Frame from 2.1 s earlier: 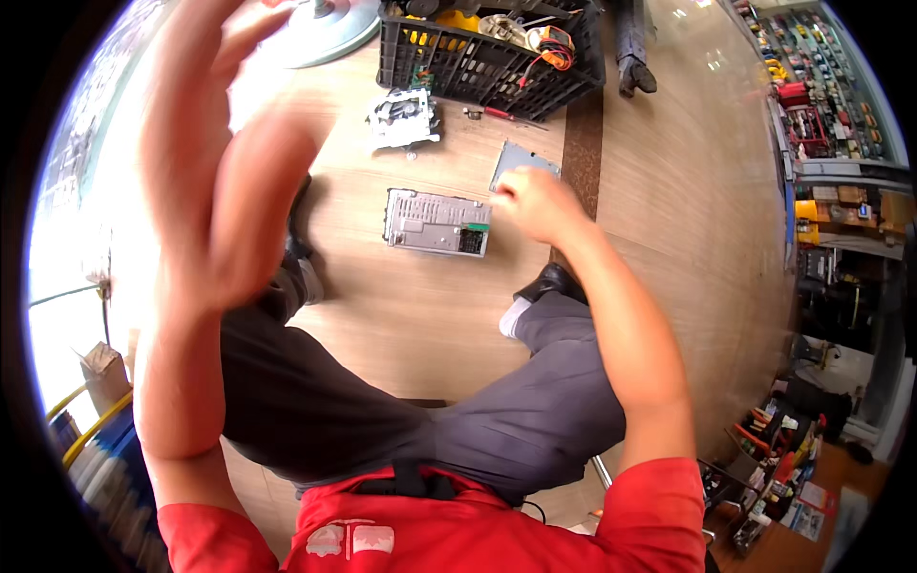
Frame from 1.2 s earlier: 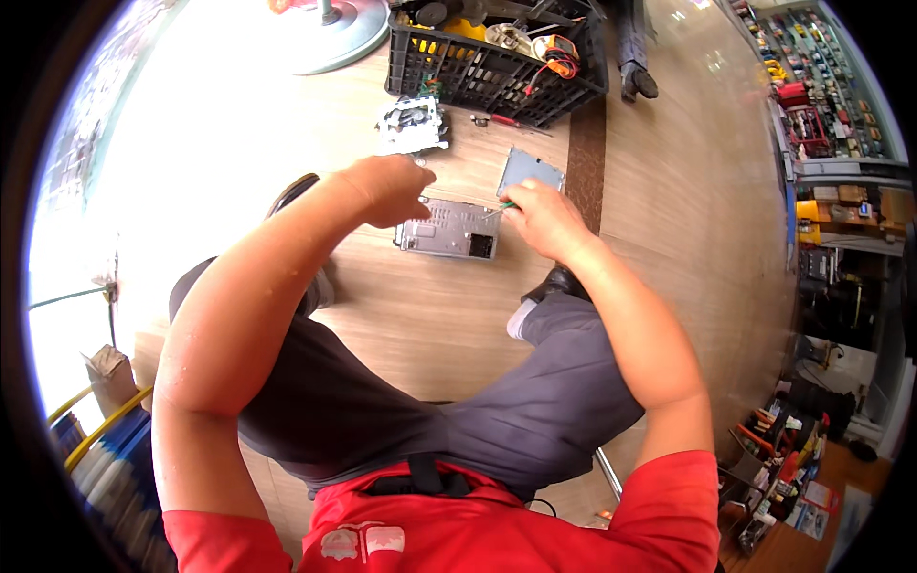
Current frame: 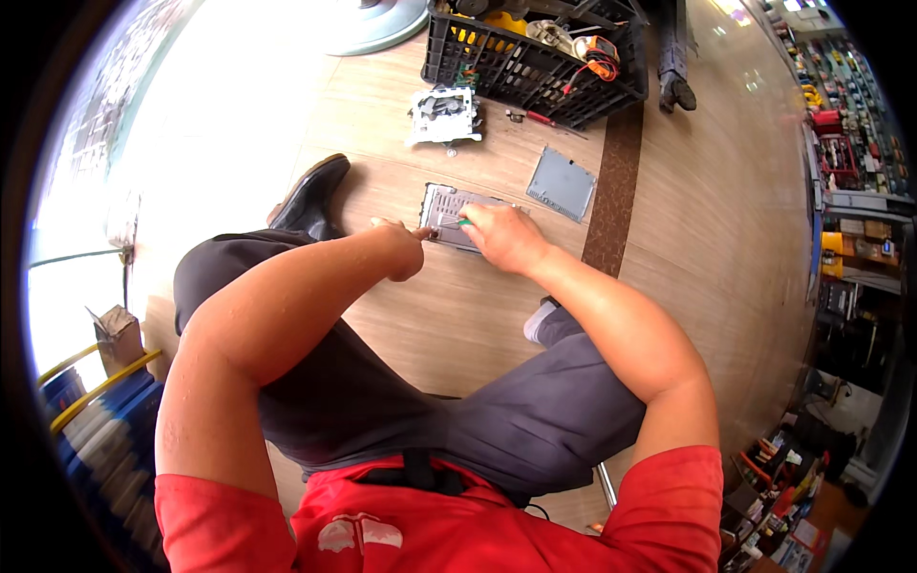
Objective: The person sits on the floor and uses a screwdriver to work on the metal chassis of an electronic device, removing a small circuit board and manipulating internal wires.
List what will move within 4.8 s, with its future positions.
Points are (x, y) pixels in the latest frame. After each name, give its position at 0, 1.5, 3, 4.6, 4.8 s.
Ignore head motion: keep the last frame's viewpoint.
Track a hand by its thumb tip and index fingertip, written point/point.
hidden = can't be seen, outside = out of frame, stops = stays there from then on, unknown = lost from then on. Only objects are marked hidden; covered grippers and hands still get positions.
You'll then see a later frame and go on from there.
left hand: (392, 267)/(399, 263) (393, 278)/(412, 269) (409, 236)/(415, 228) (393, 232)/(398, 233) (388, 233)/(395, 234)
right hand: (464, 227)/(468, 219) (441, 238)/(444, 232) (430, 235)/(433, 235) (423, 245)/(426, 246) (418, 248)/(421, 246)

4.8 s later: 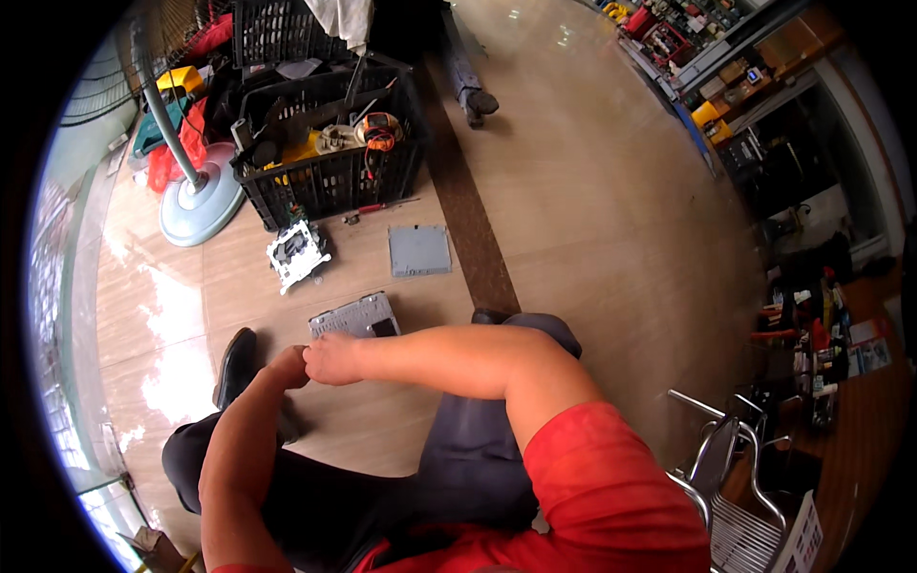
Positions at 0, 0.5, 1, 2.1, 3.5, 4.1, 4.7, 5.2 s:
left hand: (307, 371)/(313, 370) (310, 368)/(316, 366) (317, 367)/(323, 358) (322, 365)/(327, 357) stops
right hand: (323, 373)/(326, 369) (320, 367)/(320, 363) (325, 369)/(324, 365) (327, 361)/(325, 356) stops

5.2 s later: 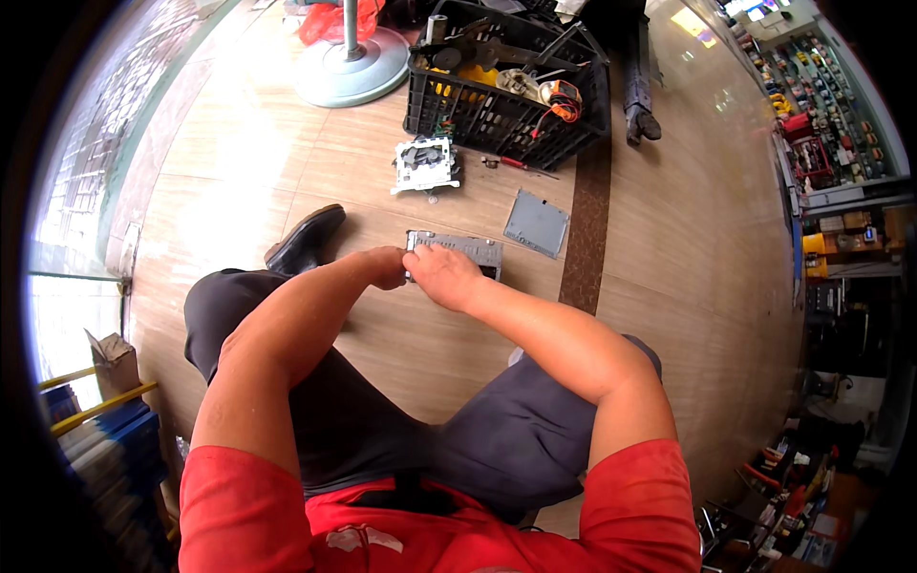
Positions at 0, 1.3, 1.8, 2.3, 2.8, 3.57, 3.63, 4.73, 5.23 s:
green-handled screwdriver: hidden (403, 342) (385, 410) (401, 394) (407, 364) (426, 273) (426, 274) (425, 262) (415, 272)
left hand: (401, 283)/(409, 273) (421, 237)/(435, 225) (344, 191)/(349, 148) (371, 192)/(372, 150) (383, 184)/(387, 156) (391, 204)/(393, 177) (392, 203)/(392, 177) (413, 269)/(425, 259) (414, 267)/(422, 259)
right hand: (419, 271)/(417, 266) (451, 299)/(455, 296) (379, 388)/(382, 383) (396, 392)/(397, 386) (414, 348)/(415, 344) (435, 279)/(438, 269) (434, 278)/(437, 268) (428, 262)/(433, 252) (424, 274)/(427, 267)

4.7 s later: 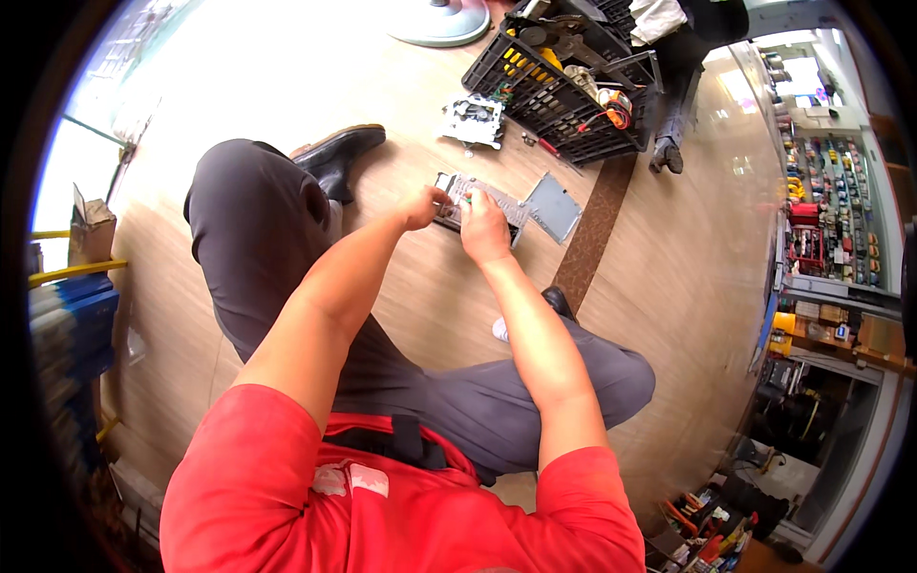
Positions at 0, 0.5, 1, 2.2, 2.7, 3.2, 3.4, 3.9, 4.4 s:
right hand: (463, 203)/(469, 195) (456, 212)/(461, 207) (459, 215)/(463, 207) (447, 209)/(448, 195) stops

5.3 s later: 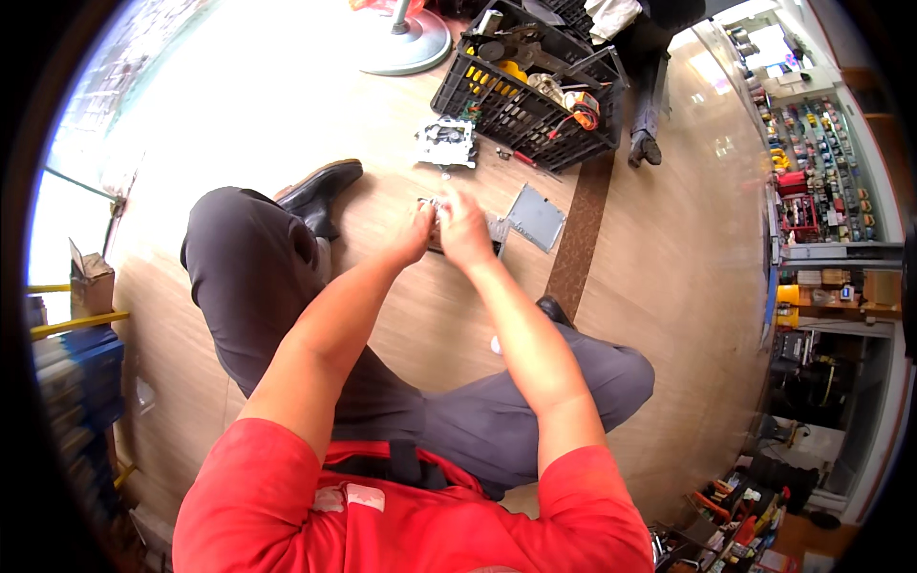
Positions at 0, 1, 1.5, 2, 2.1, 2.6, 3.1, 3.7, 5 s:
green-handled screwdriver: (444, 201) hidden hidden hidden hidden (548, 156) (466, 202) (451, 199) hidden
left hand: (431, 220)/(433, 216) (543, 128)/(546, 142) (499, 151)/(488, 143) (456, 200)/(452, 183) (456, 198)/(452, 183) (417, 192)/(417, 180) (433, 211)/(437, 195) (436, 220)/(442, 201) (437, 211)/(439, 199)
right hand: (444, 206)/(446, 187) (546, 137)/(545, 126) (538, 204)/(542, 209) (528, 241)/(533, 243) (530, 239)/(535, 241) (545, 157)/(549, 151) (475, 211)/(478, 199) (457, 205)/(460, 196) (449, 202)/(445, 189)

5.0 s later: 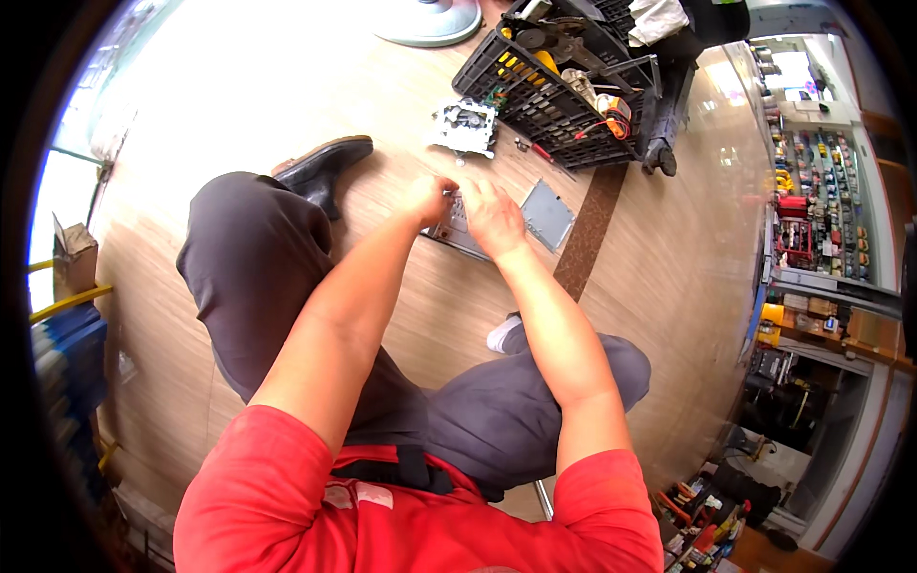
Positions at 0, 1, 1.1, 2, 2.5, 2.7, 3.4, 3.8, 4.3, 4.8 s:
silver metal car stereo chassis: (458, 225) (482, 228) stops
left hand: (449, 201)/(452, 188) (443, 192)/(440, 187) (443, 195)/(439, 188) (443, 196)/(438, 184) stops
right hand: (468, 198)/(465, 184) (453, 196)/(456, 186) (447, 195)/(450, 184) (441, 195)/(446, 184) (445, 190)/(453, 179) stops

